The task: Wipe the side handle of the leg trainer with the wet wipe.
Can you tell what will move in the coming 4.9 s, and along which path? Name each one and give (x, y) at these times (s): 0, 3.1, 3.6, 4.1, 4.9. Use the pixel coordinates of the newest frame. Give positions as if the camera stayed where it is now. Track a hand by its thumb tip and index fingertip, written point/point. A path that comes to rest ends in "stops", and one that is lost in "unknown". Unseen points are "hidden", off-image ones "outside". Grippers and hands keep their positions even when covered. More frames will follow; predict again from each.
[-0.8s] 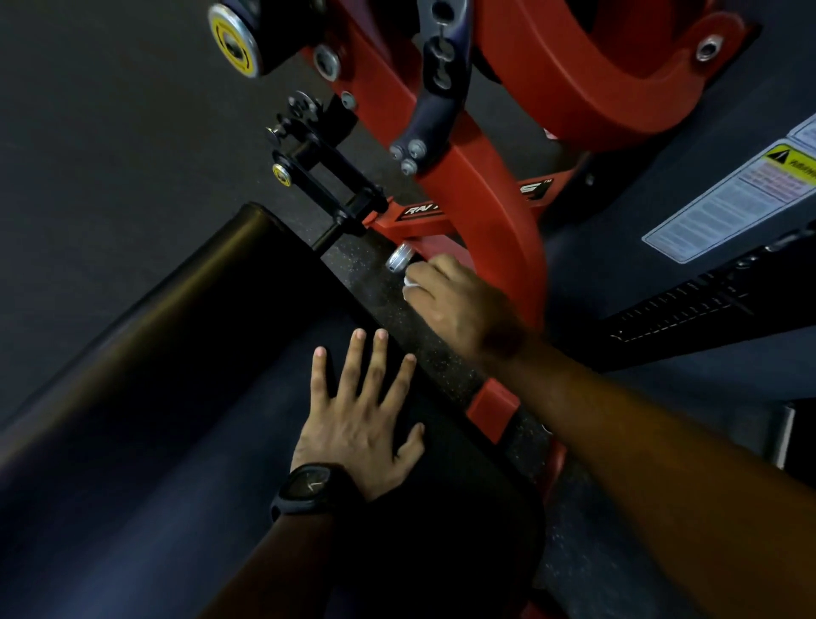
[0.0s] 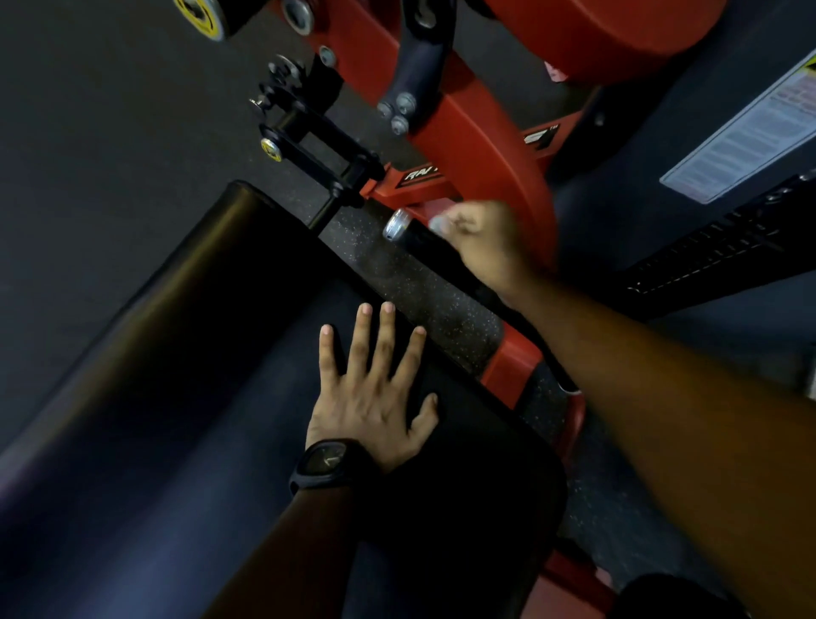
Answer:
white wet wipe: (440, 226) (476, 286) (501, 304) (527, 323) (509, 280)
left hand: (431, 393)/(409, 327) (429, 393)/(408, 327) (433, 398)/(414, 331) (440, 404)/(442, 338) (438, 405)/(444, 339)
right hand: (434, 223)/(429, 228) (485, 304)/(480, 296) unknown

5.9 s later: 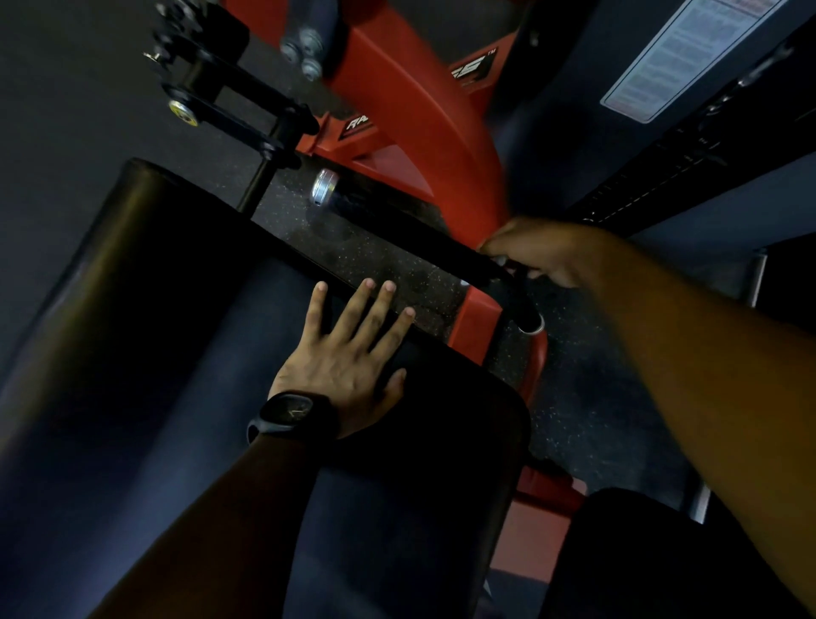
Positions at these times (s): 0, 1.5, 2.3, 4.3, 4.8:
white wet wipe: hidden (461, 283) (466, 247) (509, 296) (442, 254)
right hand: (474, 249)/(470, 255) (459, 288)/(457, 276) (494, 249)/(479, 239) (500, 296)/(509, 289) (451, 266)/(441, 250)

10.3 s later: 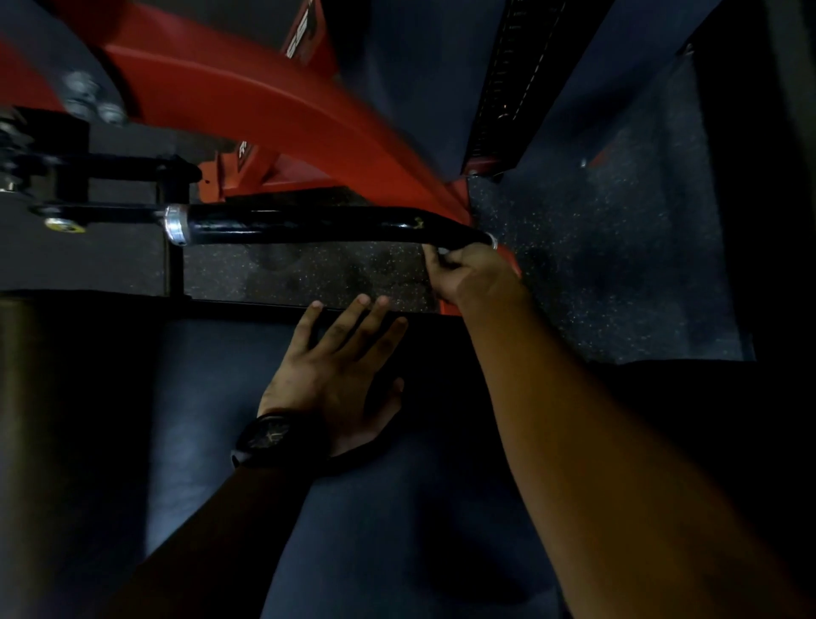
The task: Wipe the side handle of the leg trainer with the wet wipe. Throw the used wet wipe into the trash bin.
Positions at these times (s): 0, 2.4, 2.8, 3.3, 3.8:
white wet wipe: (445, 254) (472, 263) (430, 389) hidden hidden
left hand: (394, 379)/(390, 318) (388, 371)/(390, 307) (229, 450)/(203, 325) unknown
right hand: (440, 252)/(433, 241) (457, 264)/(460, 265) (408, 380)/(392, 404) unknown

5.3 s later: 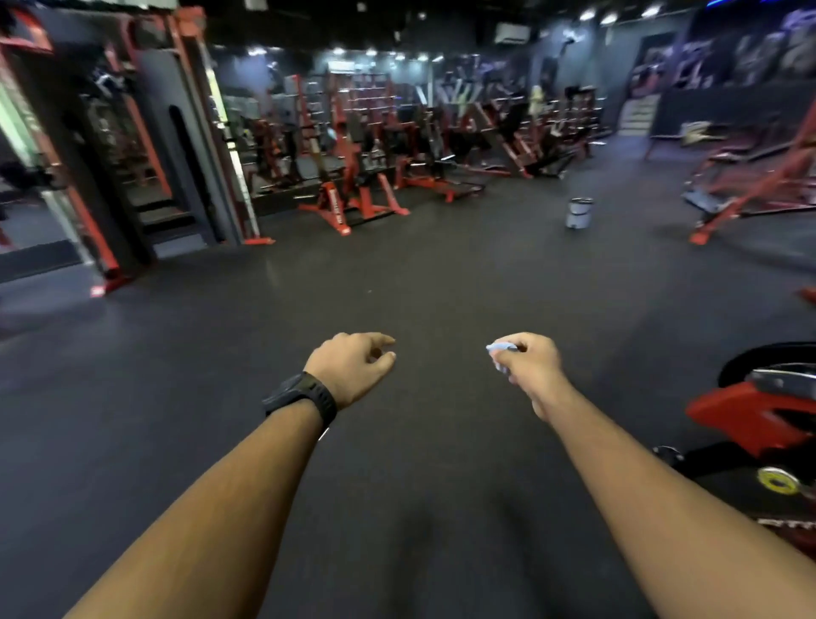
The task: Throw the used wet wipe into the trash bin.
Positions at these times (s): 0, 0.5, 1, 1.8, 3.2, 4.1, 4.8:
white wet wipe: (500, 352) (510, 283) (515, 224) (535, 179) (562, 151) (583, 146) (588, 152)
left hand: (391, 351)/(394, 340) (437, 263)/(442, 259) (463, 213)/(467, 213) (500, 171)/(502, 172) (543, 146)/(543, 148) (571, 142)/(571, 143) (579, 147)/(579, 150)
right hand: (498, 358)/(489, 356) (506, 278)/(507, 279) (515, 224)/(510, 222) (534, 179)/(532, 181) (561, 150)/(561, 150) (583, 144)/(582, 145) (587, 151)/(587, 152)

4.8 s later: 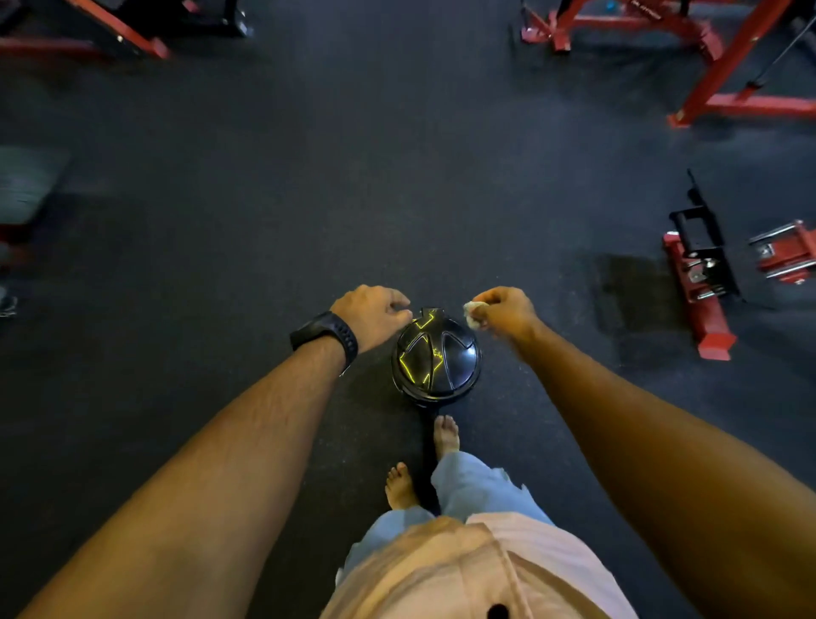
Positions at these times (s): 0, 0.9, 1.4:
white wet wipe: (473, 314) (468, 302) (439, 314)
left hand: (411, 311)/(407, 302) (404, 287)/(402, 286) (399, 285)/(397, 284)
right hand: (470, 308)/(472, 316) (463, 297)/(464, 297) (460, 304)/(458, 299)

